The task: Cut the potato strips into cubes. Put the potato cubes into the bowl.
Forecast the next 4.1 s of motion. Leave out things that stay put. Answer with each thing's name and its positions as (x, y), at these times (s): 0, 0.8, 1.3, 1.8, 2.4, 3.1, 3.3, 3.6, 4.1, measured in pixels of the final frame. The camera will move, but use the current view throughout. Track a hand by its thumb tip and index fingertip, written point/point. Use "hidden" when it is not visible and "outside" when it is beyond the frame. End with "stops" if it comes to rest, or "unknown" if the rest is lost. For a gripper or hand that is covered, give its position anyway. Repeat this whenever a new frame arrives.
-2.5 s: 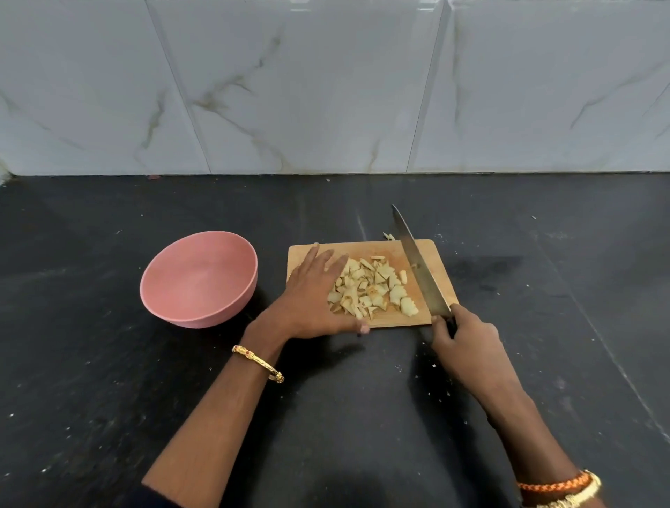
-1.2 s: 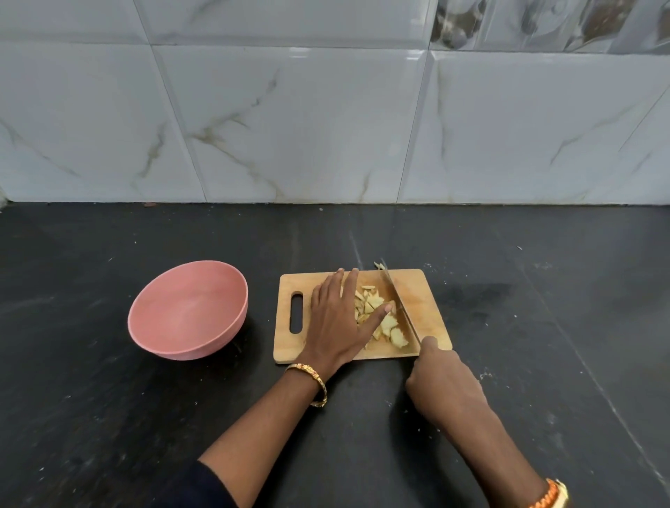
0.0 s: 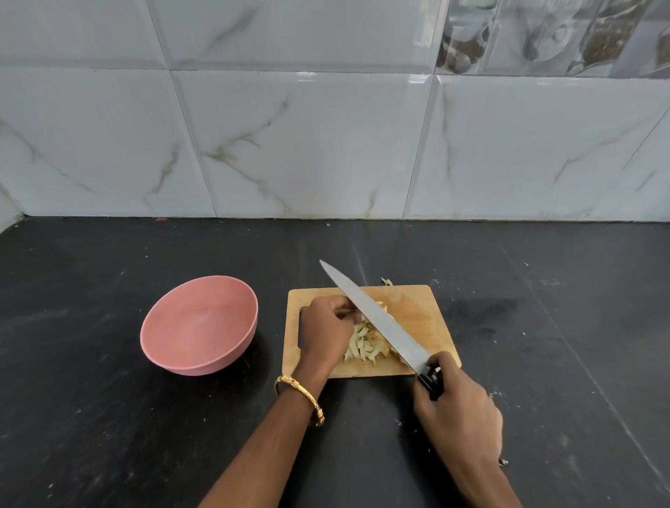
kitchen knife with black handle: (398, 337) (441, 267) (452, 268) (489, 334) (441, 282) stops
chopped potato pieces: (368, 339) (368, 339) (368, 339) (368, 339) (368, 339) (369, 323) (367, 324) (369, 320) (369, 328)
left hand: (361, 313)/(364, 301) (383, 277)/(395, 271) (381, 272)/(384, 270) (370, 299)/(373, 295) (346, 371)/(324, 310) (349, 349)/(339, 309) (344, 354)/(331, 303) (360, 350)/(353, 298) (361, 332)/(354, 305)
right hand: (418, 373)/(428, 373) (446, 342)/(445, 344) (457, 340)/(457, 345) (477, 352)/(484, 353) (403, 364)/(418, 341) (394, 345)/(395, 312) (398, 344)/(399, 299) (374, 332)/(370, 286) (390, 311)/(370, 300)

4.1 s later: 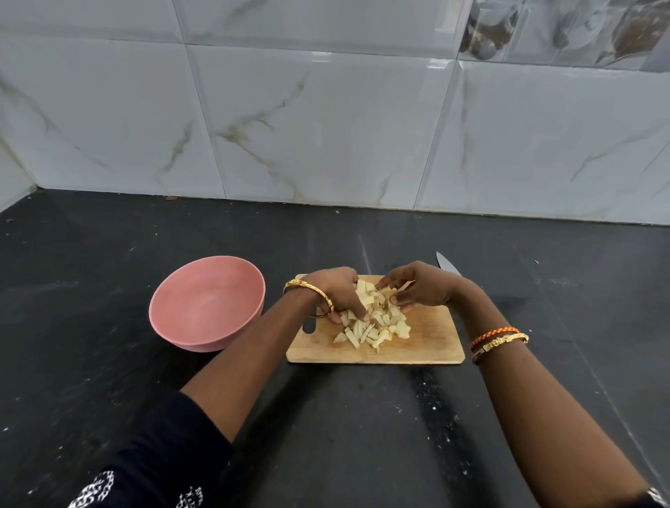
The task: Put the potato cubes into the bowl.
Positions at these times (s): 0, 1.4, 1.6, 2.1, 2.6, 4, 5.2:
chopped potato pieces: (375, 316) (373, 318) (373, 318) (373, 318) (374, 306) (249, 244) (371, 320)
left hand: (367, 319)/(361, 293) (381, 283)/(372, 279) (380, 278)/(371, 279) (366, 298)/(356, 265) (372, 324)/(367, 299) (248, 263)/(252, 248) (352, 319)/(340, 302)
right hand: (396, 301)/(377, 289) (380, 288)/(373, 282) (382, 285)/(377, 276) (389, 286)/(379, 278) (385, 323)/(374, 289) (260, 258)/(255, 251) (418, 290)/(410, 287)

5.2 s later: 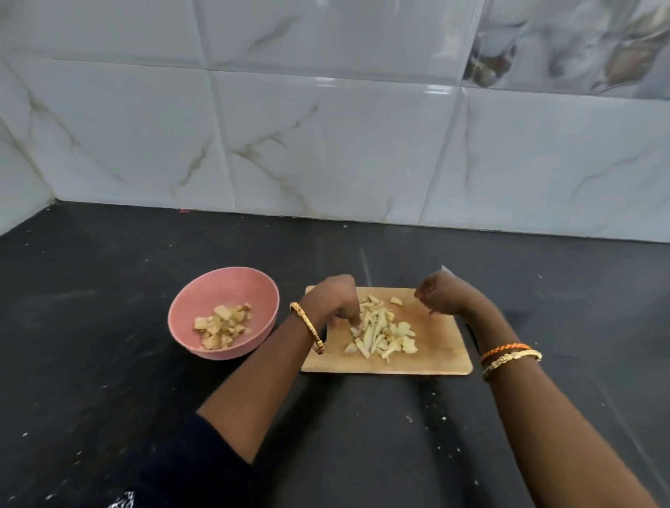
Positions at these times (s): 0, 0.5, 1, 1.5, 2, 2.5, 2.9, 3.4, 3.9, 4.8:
chopped potato pieces: (381, 330) (381, 330) (380, 330) (385, 326) (389, 301) (331, 246) (223, 321) (223, 326) (223, 326) (381, 320)
left hand: (363, 329)/(351, 313) (385, 345)/(363, 296) (360, 361)/(346, 307) (378, 347)/(371, 318) (382, 321)/(375, 301) (329, 273)/(324, 252) (209, 320)/(217, 304) (231, 302)/(229, 290) (252, 287)/(252, 266) (381, 340)/(365, 304)
right hand: (426, 302)/(418, 299) (385, 309)/(368, 293) (409, 349)/(416, 316) (399, 344)/(381, 310) (393, 323)/(379, 300) (338, 270)/(325, 249) (243, 302)/(224, 297) (239, 291)/(238, 286) (274, 275)/(273, 274) (382, 338)/(399, 318)

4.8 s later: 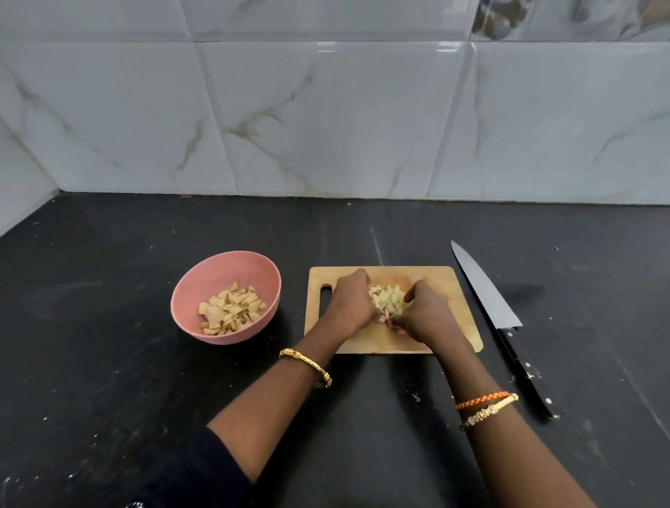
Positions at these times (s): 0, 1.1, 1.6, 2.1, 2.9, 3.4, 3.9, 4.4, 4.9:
chopped potato pieces: (387, 300) (388, 303) (387, 305) (388, 297) (252, 254) (233, 309) stops
left hand: (388, 321)/(370, 284) (377, 322)/(374, 279) (379, 317)/(380, 294) (379, 307)/(383, 292) (245, 268)/(253, 251) (213, 249)/(219, 235) (212, 265)/(218, 273) (352, 308)/(346, 288) (379, 308)/(368, 287)
right hand: (389, 319)/(406, 297) (404, 320)/(391, 282) (394, 327)/(387, 288) (388, 321)/(383, 291) (256, 275)/(254, 258) (236, 248)/(229, 244) (233, 265)/(226, 269) (396, 291)/(394, 285) (395, 310)/(395, 299)

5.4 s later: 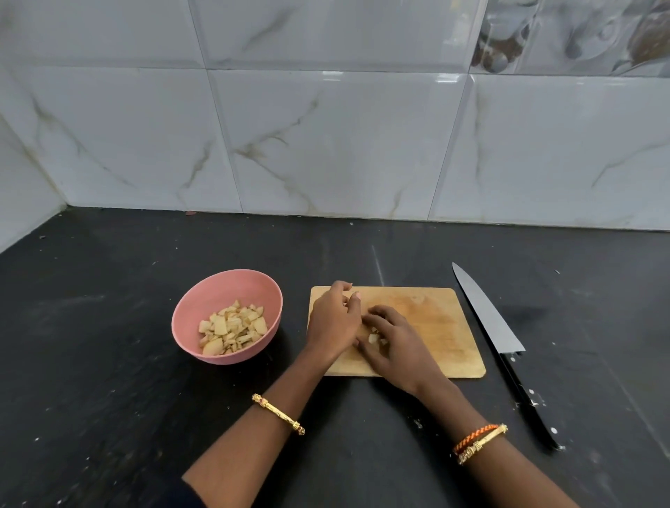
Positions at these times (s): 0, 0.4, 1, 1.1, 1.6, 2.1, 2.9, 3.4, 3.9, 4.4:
left hand: (356, 288)/(352, 280) (356, 314)/(355, 308) (395, 356)/(391, 329) (389, 352)/(389, 328) (380, 328)/(387, 323) (302, 274)/(306, 262) (239, 289)/(230, 265) (340, 303)/(348, 289) (373, 335)/(378, 329) (217, 298)/(219, 286)
right hand: (355, 337)/(360, 312) (381, 339)/(378, 330) (396, 349)/(392, 323) (392, 348)/(392, 329) (386, 341)/(393, 331) (302, 270)/(309, 260) (279, 284)/(268, 286) (381, 340)/(369, 330) (381, 332)/(376, 333) (249, 271)/(232, 279)

